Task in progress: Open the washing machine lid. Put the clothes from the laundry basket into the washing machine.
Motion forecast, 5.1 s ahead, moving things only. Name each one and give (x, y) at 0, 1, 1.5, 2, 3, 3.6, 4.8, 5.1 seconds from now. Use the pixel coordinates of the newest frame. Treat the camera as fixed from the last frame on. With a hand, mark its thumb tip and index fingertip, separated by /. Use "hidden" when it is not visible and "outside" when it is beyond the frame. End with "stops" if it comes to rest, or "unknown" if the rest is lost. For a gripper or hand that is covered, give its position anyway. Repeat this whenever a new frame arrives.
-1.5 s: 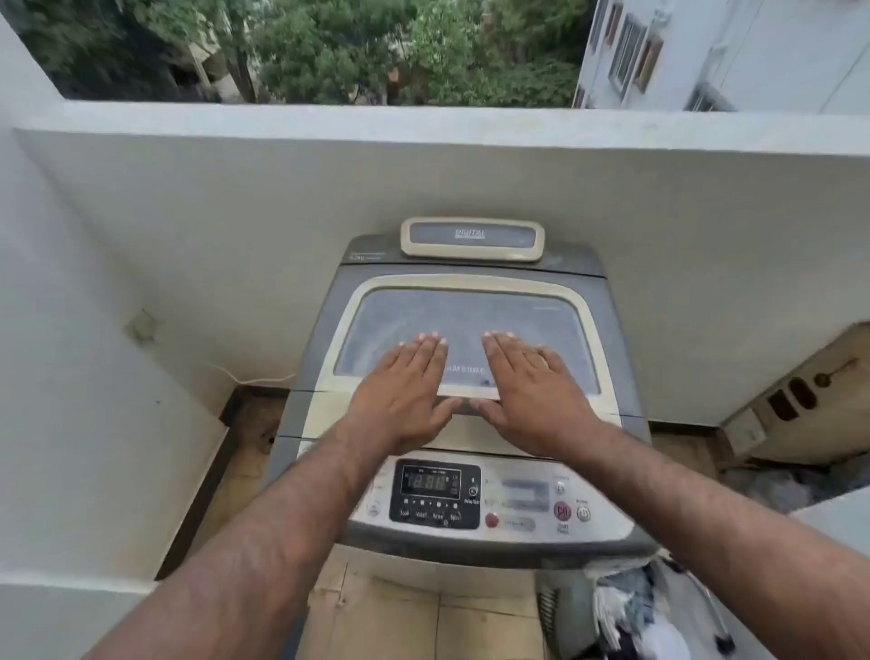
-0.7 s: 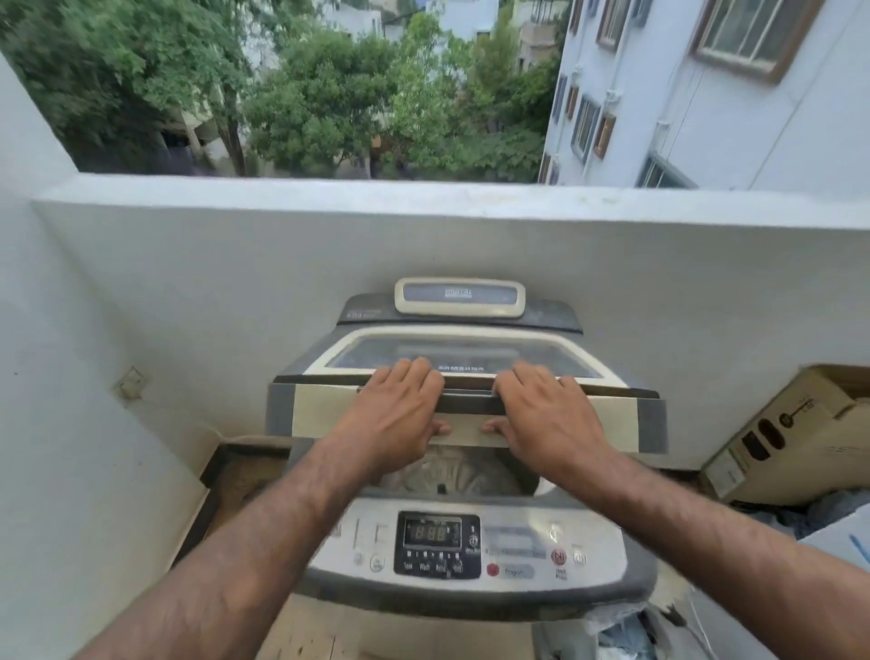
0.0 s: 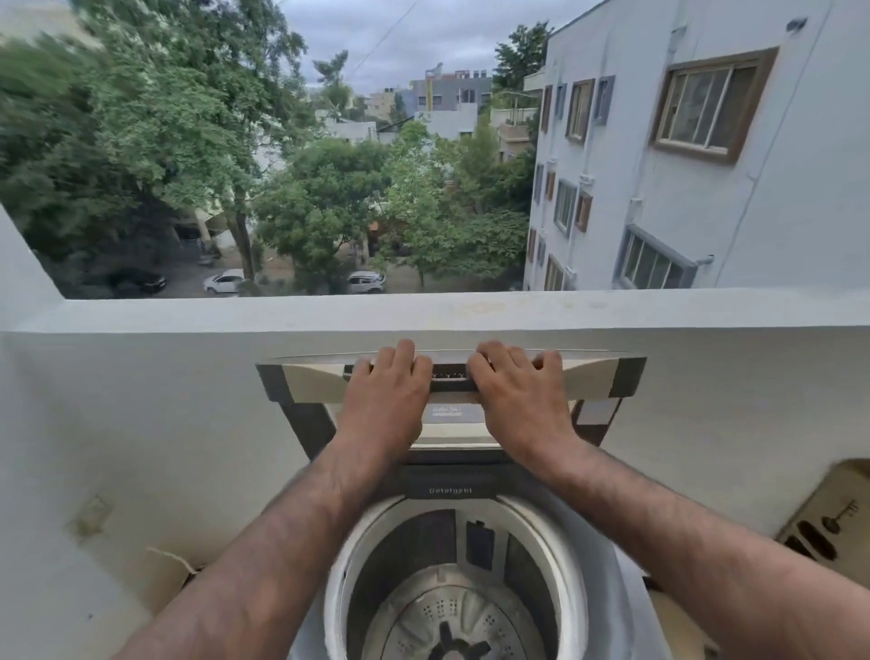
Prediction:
washing machine lid: (451, 401) (446, 398) (452, 376) stops
left hand: (410, 391)/(416, 367) (417, 383)/(417, 322) (428, 366)/(404, 288) (523, 245)/(485, 67) outside outside outside outside
right hand: (495, 394)/(479, 375) (482, 375)/(473, 331) (467, 374)/(480, 282) (577, 257)/(656, 46) outside outside outside outside

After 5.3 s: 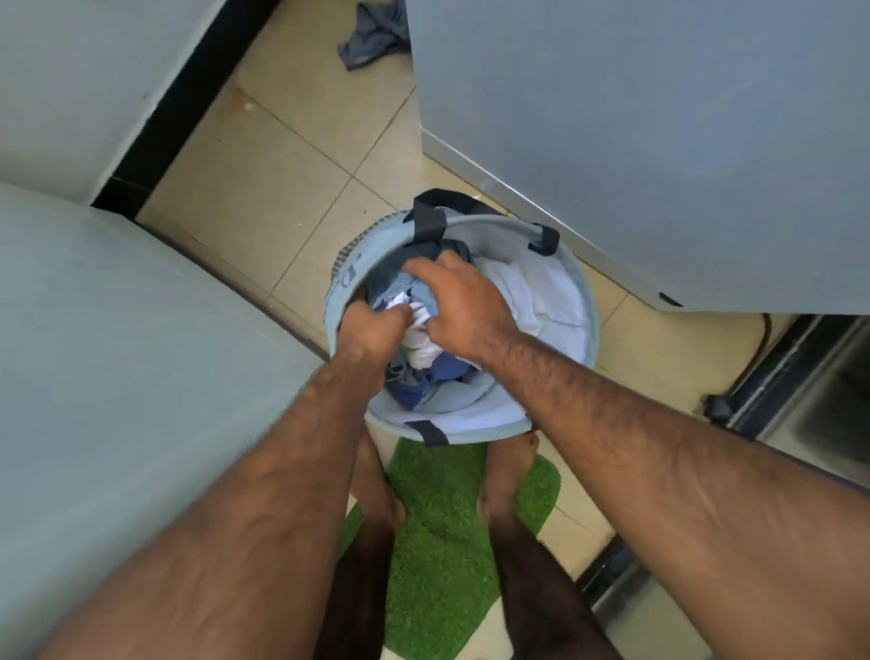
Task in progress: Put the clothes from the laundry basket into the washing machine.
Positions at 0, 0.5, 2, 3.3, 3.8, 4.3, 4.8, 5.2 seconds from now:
bundle of denim and white clothes: (412, 299) (418, 335) hidden hidden hidden hidden hidden hidden
left hand: (409, 312)/(388, 286) (374, 361)/(375, 324) unknown
right hand: (434, 320)/(407, 263) (399, 360)/(386, 284) unknown

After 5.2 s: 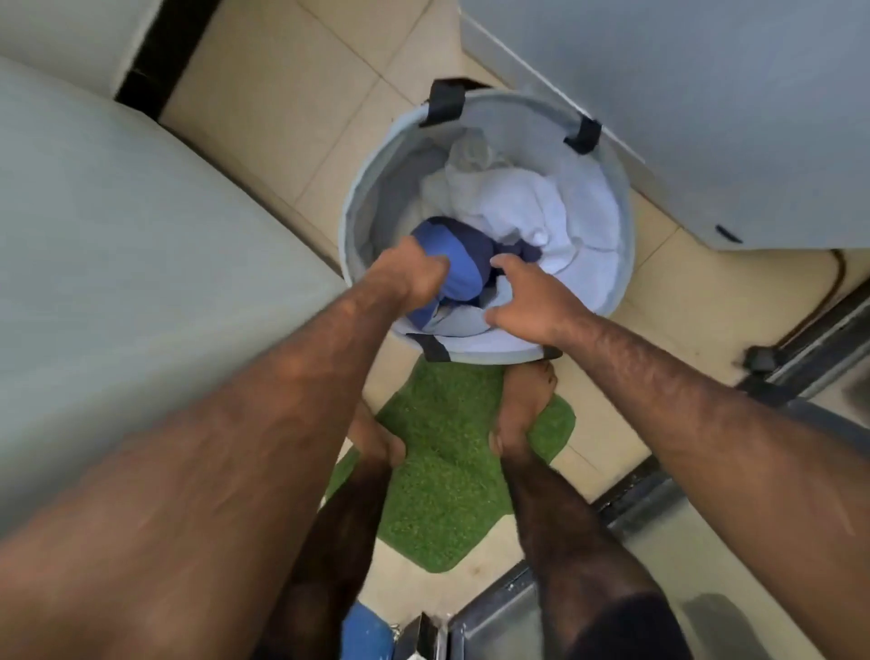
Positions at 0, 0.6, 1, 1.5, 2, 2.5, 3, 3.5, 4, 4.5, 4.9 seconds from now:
blue, navy and grey clothes bundle: (455, 261) (444, 273) (457, 279) (508, 224) hidden hidden hidden outside outside stops
left hand: (439, 258)/(410, 258) (424, 247)/(443, 269) (439, 236)/(460, 266) (503, 96)/(491, 198) unknown
right hand: (487, 316)/(495, 260) (462, 246)/(480, 253) (472, 253)/(491, 261) (586, 155)/(613, 179) unknown

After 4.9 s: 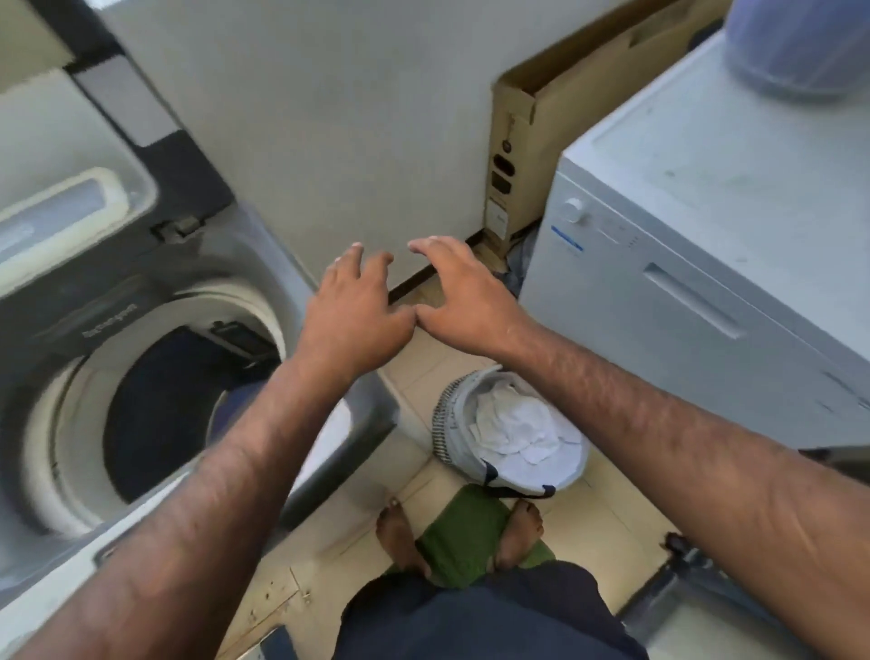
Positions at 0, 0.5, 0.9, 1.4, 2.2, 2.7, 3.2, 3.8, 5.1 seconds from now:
white garment: (514, 422) (514, 422) (514, 422) (510, 410) (508, 424) (527, 400) (494, 352) (179, 321) (176, 404)
left hand: (409, 303)/(383, 248) (560, 392)/(538, 360) (522, 437)/(510, 419) (502, 421)/(481, 407) (501, 403)/(491, 413) (511, 363)/(511, 383) (454, 308)/(476, 321) (78, 268)/(160, 285) (98, 390)/(133, 406)
right hand: (407, 308)/(411, 242) (553, 397)/(556, 354) (534, 449)/(536, 419) (509, 437)/(525, 398) (512, 438)/(521, 417) (542, 413)/(543, 382) (509, 357)/(504, 303) (147, 327)/(121, 255) (180, 396)/(145, 371)

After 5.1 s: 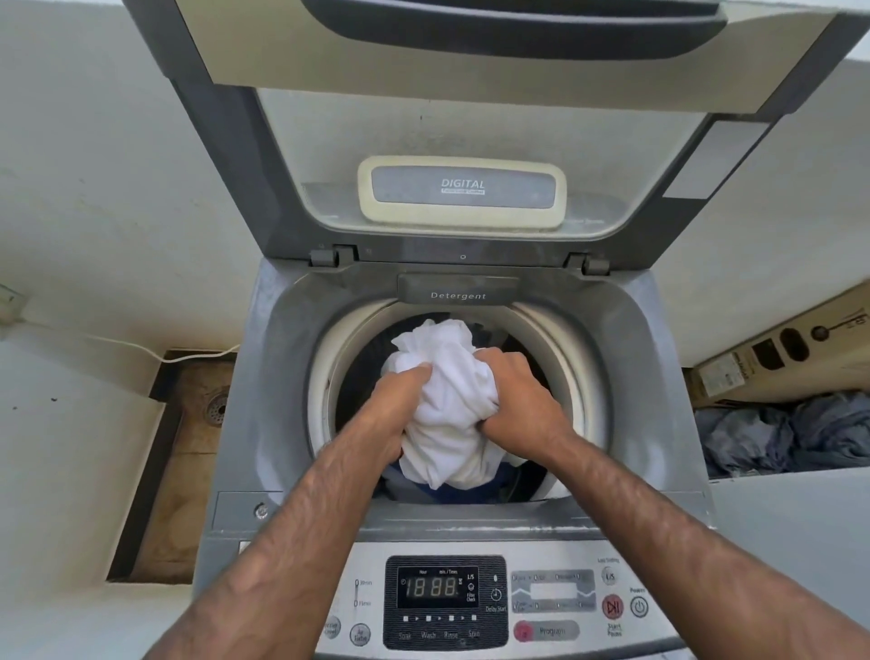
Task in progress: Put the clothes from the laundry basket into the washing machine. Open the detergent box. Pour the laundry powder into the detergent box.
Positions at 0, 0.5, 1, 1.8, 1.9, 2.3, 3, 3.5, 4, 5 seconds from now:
white garment: (446, 401) (453, 438) (453, 438) (453, 438) (453, 438) (453, 438) (453, 438) (453, 438) (453, 438) hidden
grey detergent drawer: (458, 290) (458, 290) (458, 290) (459, 294) (459, 296) (458, 311) (458, 313) (458, 316) (458, 316) hidden
left hand: (430, 363)/(427, 385) (423, 361)/(415, 367) (436, 278)/(438, 286) (436, 268)/(441, 293) (437, 273)/(440, 298) (438, 305)/(440, 326) (433, 312)/(448, 327) (469, 359)/(466, 362) (679, 378)/(659, 347) outside
right hand: (488, 419)/(472, 371) (482, 415)/(481, 341) (484, 292)/(476, 292) (482, 280)/(471, 294) (483, 286)/(470, 301) (486, 315)/(474, 328) (488, 324)/(470, 329) (495, 353)/(495, 349) (681, 383)/(694, 340) outside

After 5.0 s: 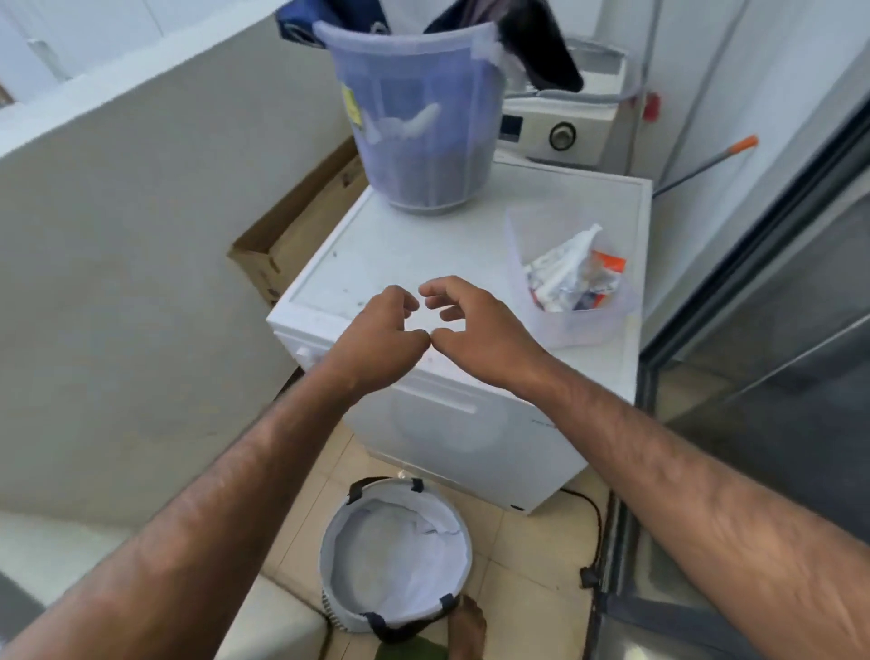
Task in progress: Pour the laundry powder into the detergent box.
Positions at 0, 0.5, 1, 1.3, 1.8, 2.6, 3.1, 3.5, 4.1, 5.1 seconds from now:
orange and white laundry powder packet: (574, 275) (574, 275) (579, 277) (571, 283) (577, 268) (607, 257) (632, 267) (583, 261) (569, 281) (422, 256)
clear plastic tub: (568, 279) (568, 279) (568, 279) (568, 279) (568, 279) (624, 281) (636, 286) (590, 277) (561, 287) hidden
left hand: (420, 333)/(415, 299) (571, 289)/(562, 275) (605, 255)/(550, 255) (578, 258)/(549, 266) (563, 220)/(590, 256) (585, 200)/(595, 250) (627, 214)/(620, 253) (580, 210)/(580, 250) (555, 229)/(584, 268) (377, 183)/(423, 243)
right hand: (437, 333)/(423, 290) (595, 283)/(585, 255) (610, 275)/(592, 267) (601, 277)/(607, 264) (609, 244)/(604, 244) (648, 235)/(645, 238) (669, 265)/(669, 251) (622, 256)/(619, 253) (598, 270)/(602, 273) (467, 207)/(463, 228)

